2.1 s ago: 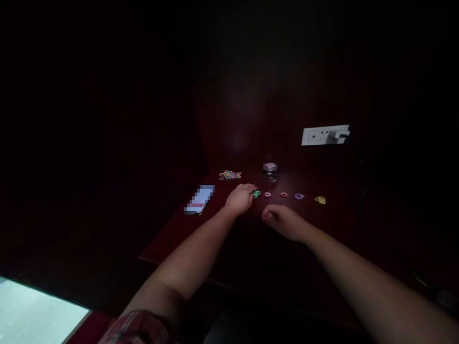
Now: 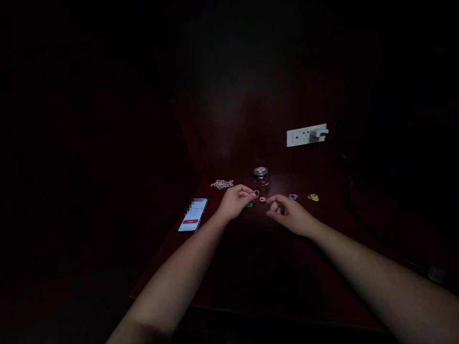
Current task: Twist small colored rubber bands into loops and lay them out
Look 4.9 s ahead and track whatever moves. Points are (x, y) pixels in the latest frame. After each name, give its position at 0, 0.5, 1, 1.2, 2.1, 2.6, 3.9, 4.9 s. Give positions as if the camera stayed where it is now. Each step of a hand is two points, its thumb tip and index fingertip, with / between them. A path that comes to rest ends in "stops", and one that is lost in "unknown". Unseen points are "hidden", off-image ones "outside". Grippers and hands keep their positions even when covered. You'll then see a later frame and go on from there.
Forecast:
green and pastel rubber band bunch: (255, 194) (270, 212) (268, 217) (266, 216) (269, 214) (269, 216) hidden hidden
left hand: (252, 193)/(250, 193) (270, 215)/(269, 212) (263, 214)/(266, 212) (262, 212)/(264, 209) (258, 212)/(264, 218) (258, 216)/(253, 222) (266, 223)/(272, 196) (270, 214)/(268, 209)
right hand: (267, 217)/(267, 210) (266, 215)/(273, 218) (269, 226)/(279, 227) (267, 227)/(278, 229) (272, 219)/(284, 225) (276, 224)/(291, 222) (276, 209)/(275, 207) (273, 217)/(271, 218)

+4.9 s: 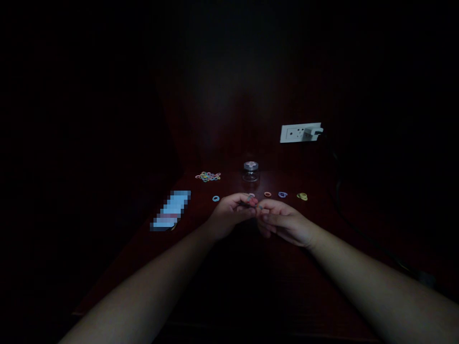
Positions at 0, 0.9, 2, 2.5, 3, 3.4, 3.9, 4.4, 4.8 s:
green and pastel rubber band bunch: hidden (256, 207) (255, 210) (255, 209) (254, 209) (257, 209) (256, 208) (258, 210) (255, 222)
left hand: (257, 212)/(256, 206) (256, 212)/(255, 207) (256, 216)/(255, 207) (255, 216)/(254, 211) (257, 218)/(253, 217) (256, 213)/(255, 213) (256, 212)/(253, 201) (255, 219)/(253, 209) (246, 221)/(250, 214)
right hand: (262, 216)/(259, 216) (258, 209)/(256, 206) (257, 211)/(258, 215) (257, 211)/(261, 214) (257, 210)/(259, 213) (255, 213)/(262, 215) (259, 209)/(260, 213) (266, 213)/(265, 217) (267, 226)/(266, 229)

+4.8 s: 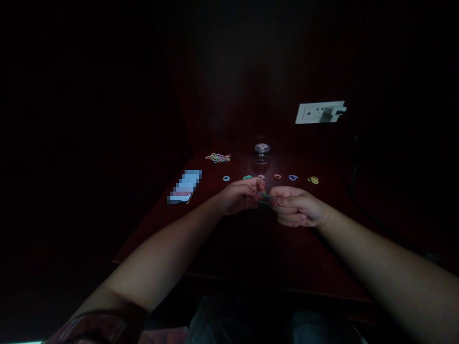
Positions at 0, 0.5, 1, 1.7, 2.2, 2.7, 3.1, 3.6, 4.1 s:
green and pastel rubber band bunch: (266, 198) (268, 188) (267, 185) (267, 186) (267, 187) (267, 189) (268, 190) (267, 186) (266, 185)
left hand: (257, 196)/(260, 191) (265, 189)/(264, 186) (269, 193)/(264, 187) (268, 192)/(264, 188) (267, 191)/(264, 188) (267, 191)/(266, 188) (267, 191)/(265, 189) (266, 187)/(263, 185) (267, 187)/(262, 184)
right hand: (277, 200)/(276, 204) (272, 189)/(271, 194) (271, 185)/(269, 189) (268, 188)/(272, 192) (268, 189)/(272, 191) (267, 194)/(268, 194) (269, 191)/(270, 193) (270, 186)/(272, 191) (267, 190)/(268, 190)

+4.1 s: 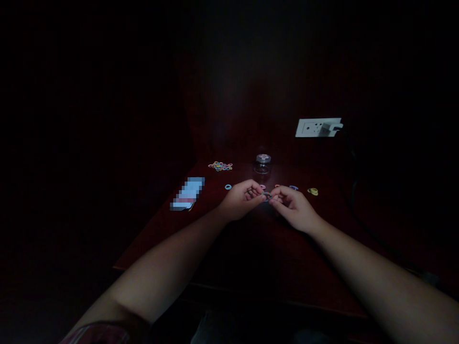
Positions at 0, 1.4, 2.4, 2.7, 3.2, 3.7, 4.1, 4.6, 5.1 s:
left hand: (268, 198)/(263, 195) (268, 205)/(265, 201) (267, 204)/(264, 200) (266, 203)/(263, 201) (267, 201)/(264, 201) (266, 201)/(264, 201) (266, 203)/(262, 205) (267, 200)/(264, 200) (265, 197)/(264, 196)

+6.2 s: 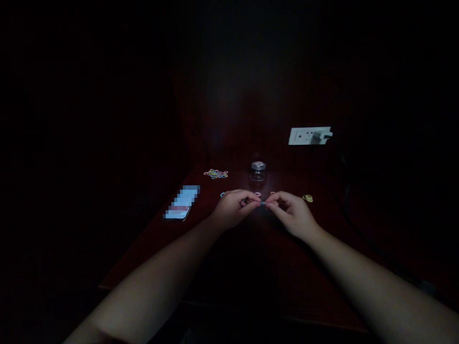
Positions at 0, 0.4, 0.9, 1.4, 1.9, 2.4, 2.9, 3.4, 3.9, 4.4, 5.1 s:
green and pastel rubber band bunch: (263, 204) (263, 201) (264, 203) (264, 202) (263, 204) (263, 205) (263, 210) (263, 213) (260, 212) (262, 211) (261, 207)
left hand: (260, 203)/(260, 202) (259, 203)/(260, 200) (261, 206)/(259, 200) (261, 206)/(258, 200) (262, 207)/(261, 203) (263, 208)/(260, 204) (262, 210)/(260, 209) (264, 217)/(259, 217) (260, 215)/(251, 217) (263, 219)/(260, 211) (262, 212)/(260, 206)
right hand: (266, 204)/(266, 204) (268, 202)/(267, 203) (267, 204)/(268, 202) (269, 204)/(268, 201) (267, 206)/(267, 206) (268, 206)/(267, 208) (265, 211)/(265, 212) (264, 213)/(263, 217) (262, 213)/(263, 220) (263, 209)/(264, 216) (265, 205)/(266, 213)

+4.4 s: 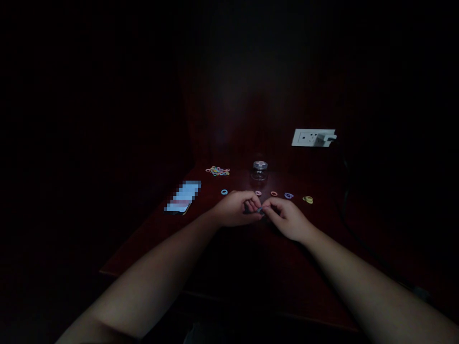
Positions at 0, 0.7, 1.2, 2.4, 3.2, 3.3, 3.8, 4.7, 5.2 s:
left hand: (262, 218)/(260, 209) (261, 211)/(260, 205) (257, 207)/(260, 201) (259, 204)/(259, 200) (261, 210)/(261, 201) (260, 209)/(260, 201) (259, 209)/(258, 205) (261, 209)/(260, 206) (262, 213)/(259, 214)

